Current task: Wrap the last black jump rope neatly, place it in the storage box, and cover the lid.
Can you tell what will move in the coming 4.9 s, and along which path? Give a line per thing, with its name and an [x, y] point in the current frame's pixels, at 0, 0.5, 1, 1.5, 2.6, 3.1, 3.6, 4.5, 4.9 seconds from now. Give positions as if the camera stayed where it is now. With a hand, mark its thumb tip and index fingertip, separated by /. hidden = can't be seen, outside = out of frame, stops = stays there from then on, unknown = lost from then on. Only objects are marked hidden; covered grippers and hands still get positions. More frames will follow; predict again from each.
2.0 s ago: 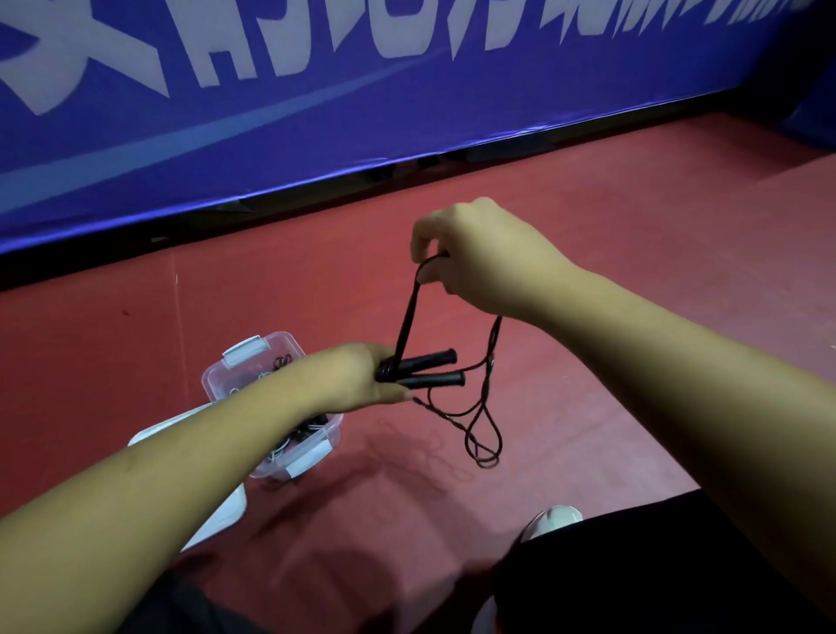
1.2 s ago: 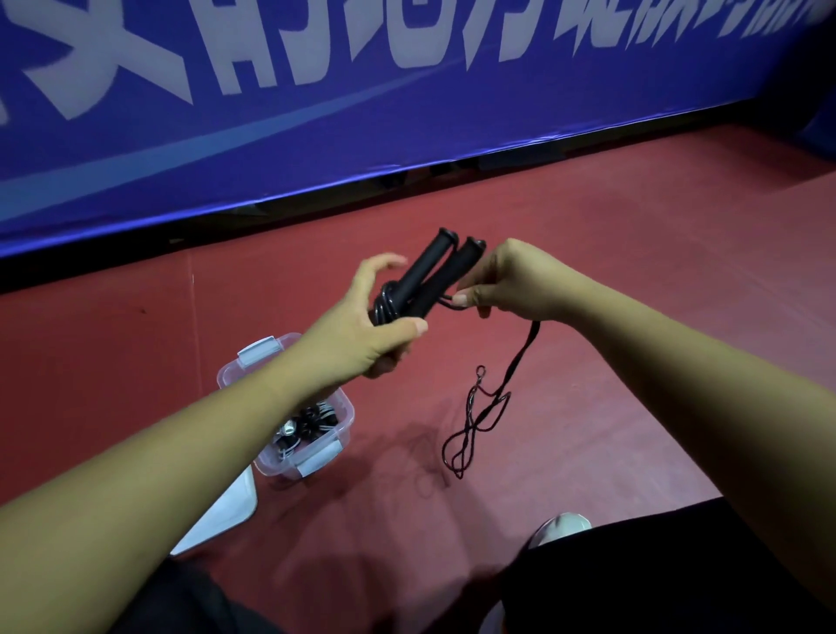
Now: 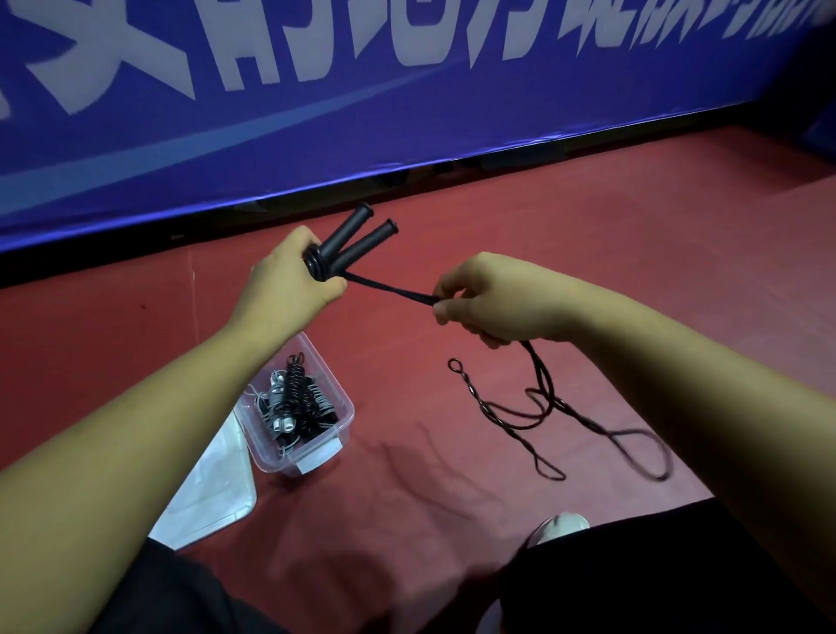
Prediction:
black jump rope: [327, 259] [375, 319] [406, 369] [404, 304] [373, 314] [404, 349] [366, 242] [307, 279] [372, 347]
left hand: [346, 279]/[320, 263] [399, 349]/[355, 323] [403, 388]/[404, 368] [422, 336]/[438, 268] [372, 327]/[370, 301] [409, 358]/[400, 337] [392, 253]/[378, 197] [322, 293]/[302, 267] [377, 364]/[369, 334]
right hand: [435, 307]/[443, 323] [416, 295]/[440, 307] [435, 284]/[438, 280] [453, 316]/[450, 331] [408, 318]/[417, 333] [436, 290]/[441, 299] [423, 255]/[439, 306] [411, 325]/[426, 346] [414, 284]/[419, 300]

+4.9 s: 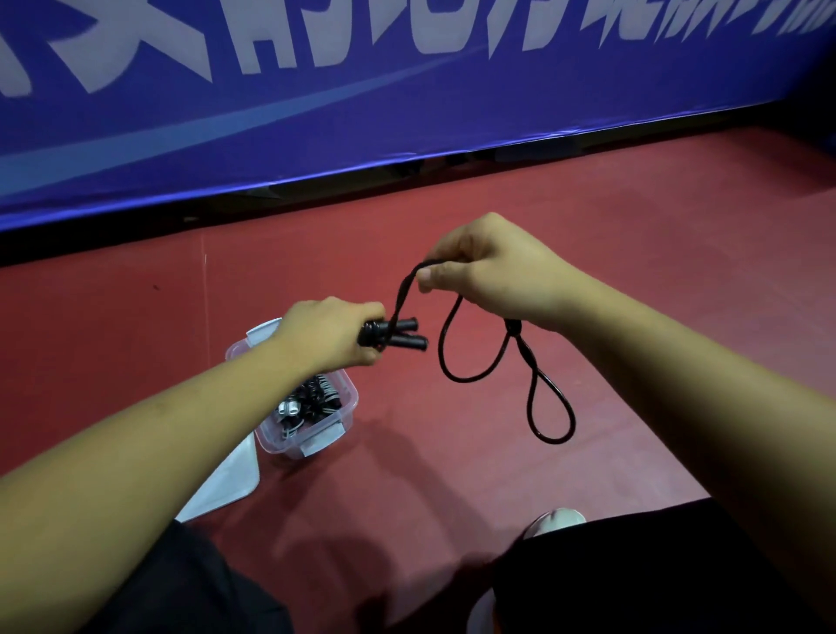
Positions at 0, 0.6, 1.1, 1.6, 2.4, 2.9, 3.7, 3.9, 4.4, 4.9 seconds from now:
black jump rope: [379, 333] [413, 368] [384, 258] [287, 236] [378, 329] [424, 354] [320, 248] [301, 239] [343, 277] [404, 356]
left hand: [382, 351]/[376, 322] [424, 394]/[428, 370] [408, 276]/[411, 252] [317, 253]/[294, 233] [397, 356]/[370, 330] [442, 380]/[442, 356] [345, 238]/[334, 236] [332, 246]/[309, 235] [358, 300]/[340, 283] [412, 378]/[410, 366]
right hand: [422, 271]/[427, 288] [473, 251]/[479, 255] [447, 318]/[457, 343] [423, 318]/[425, 327] [430, 246]/[428, 271] [488, 221]/[484, 244] [455, 320]/[456, 323] [460, 329]/[452, 335] [436, 289]/[444, 308] [460, 237]/[459, 258]

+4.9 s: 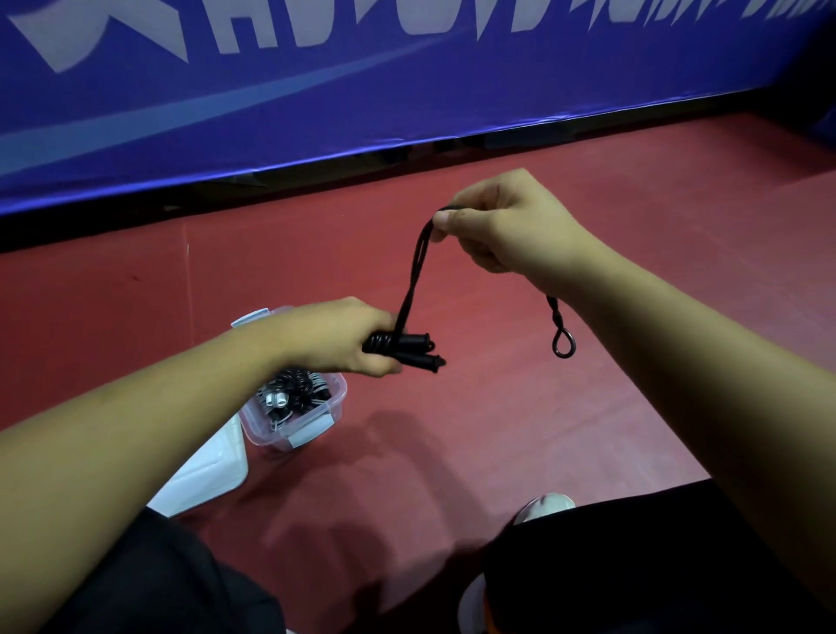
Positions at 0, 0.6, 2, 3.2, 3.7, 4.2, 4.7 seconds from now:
black jump rope: [389, 344] [362, 285] [382, 323] [344, 245] [378, 306] [385, 294] [360, 267]
left hand: [399, 367]/[396, 354] [385, 241]/[404, 268] [414, 347]/[392, 331] [378, 263]/[362, 237] [413, 337]/[388, 304] [422, 299]/[409, 308] [387, 252]/[397, 231]
right hand: [444, 219]/[445, 242] [462, 277]/[471, 291] [403, 260]/[422, 282] [418, 270]/[432, 291] [399, 276]/[410, 292] [411, 245]/[434, 270] [432, 264]/[431, 282]

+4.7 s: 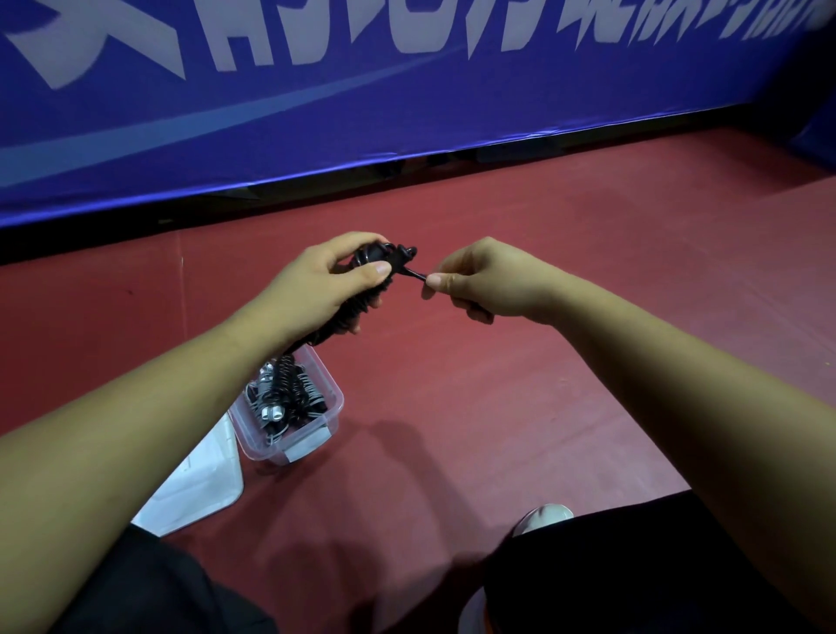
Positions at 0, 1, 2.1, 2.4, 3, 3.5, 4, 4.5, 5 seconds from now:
black jump rope: [359, 281] [378, 331] [358, 285] [363, 296] [350, 291] [364, 312] stops
left hand: [386, 267]/[396, 245] [402, 372]/[381, 324] [376, 212]/[389, 229] [383, 218]/[398, 235] [358, 209]/[391, 239] [395, 237]/[411, 256] [398, 239]/[400, 263] [400, 247]/[394, 264] [397, 241]/[395, 259]
right hand: [430, 277]/[429, 295] [400, 293]/[419, 316] [427, 240]/[410, 218] [425, 220]/[415, 219] [422, 223]/[400, 220] [423, 244]/[439, 231] [418, 258]/[437, 243] [411, 229]/[413, 252] [419, 230]/[420, 238]

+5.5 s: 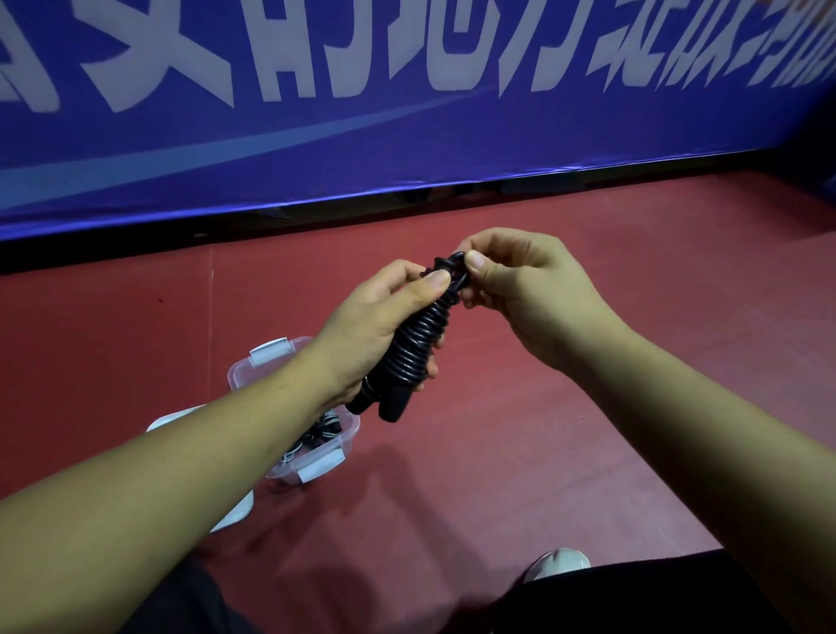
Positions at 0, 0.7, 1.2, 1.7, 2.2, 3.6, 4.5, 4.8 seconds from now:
black jump rope: [409, 344] [412, 347] [408, 350] [364, 323] [318, 292] [282, 384] [283, 394] [283, 394]
white plastic box lid: [202, 471] [202, 471] [202, 471] [202, 471] [202, 471] [202, 471] [121, 419] [29, 337]
left hand: [445, 277]/[441, 292] [439, 275]/[440, 297] [436, 278]/[445, 297] [372, 257]/[396, 291] [307, 267]/[331, 268] [201, 364]/[210, 361] [137, 465]/[122, 468] [97, 389]/[104, 396]
right hand: [466, 259]/[455, 265] [475, 264]/[463, 282] [455, 272]/[455, 274] [458, 277]/[458, 278] [328, 302]/[343, 282] [261, 382]/[268, 374] [192, 453]/[224, 439] [177, 364]/[182, 347]

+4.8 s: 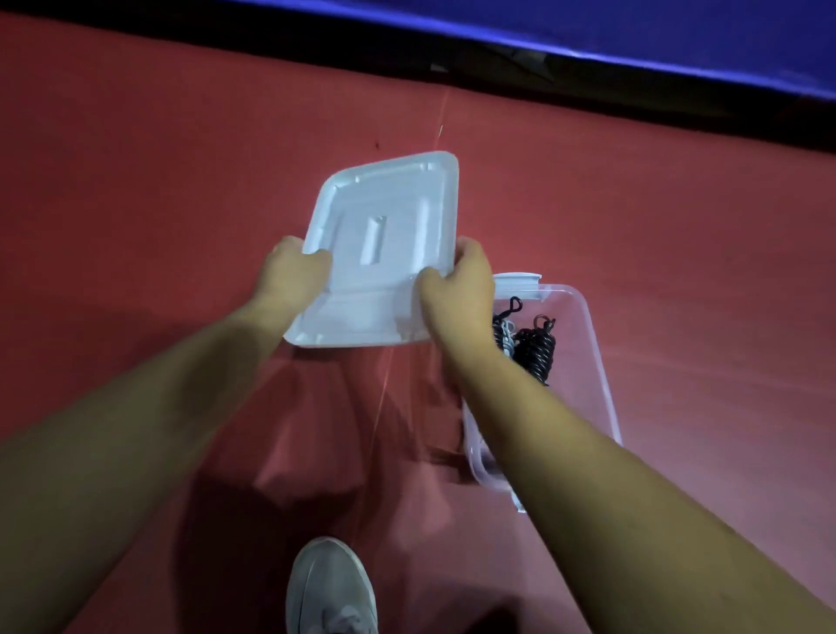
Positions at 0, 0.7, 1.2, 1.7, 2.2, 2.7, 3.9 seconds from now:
white plastic box lid: [375, 248] [529, 244] [537, 388] [516, 381] [511, 377] [515, 377] [523, 378]
left hand: [315, 260]/[317, 269] [510, 211]/[530, 194] [503, 365]/[477, 363] [490, 363]/[462, 354] [480, 345]/[452, 332] [500, 400]/[520, 345] [503, 384]/[519, 319]
right hand: [431, 279]/[437, 250] [631, 237]/[672, 212] [642, 386]/[645, 385] [608, 384]/[612, 379] [536, 462]/[566, 399] [526, 488]/[524, 432] [523, 313]/[542, 280]

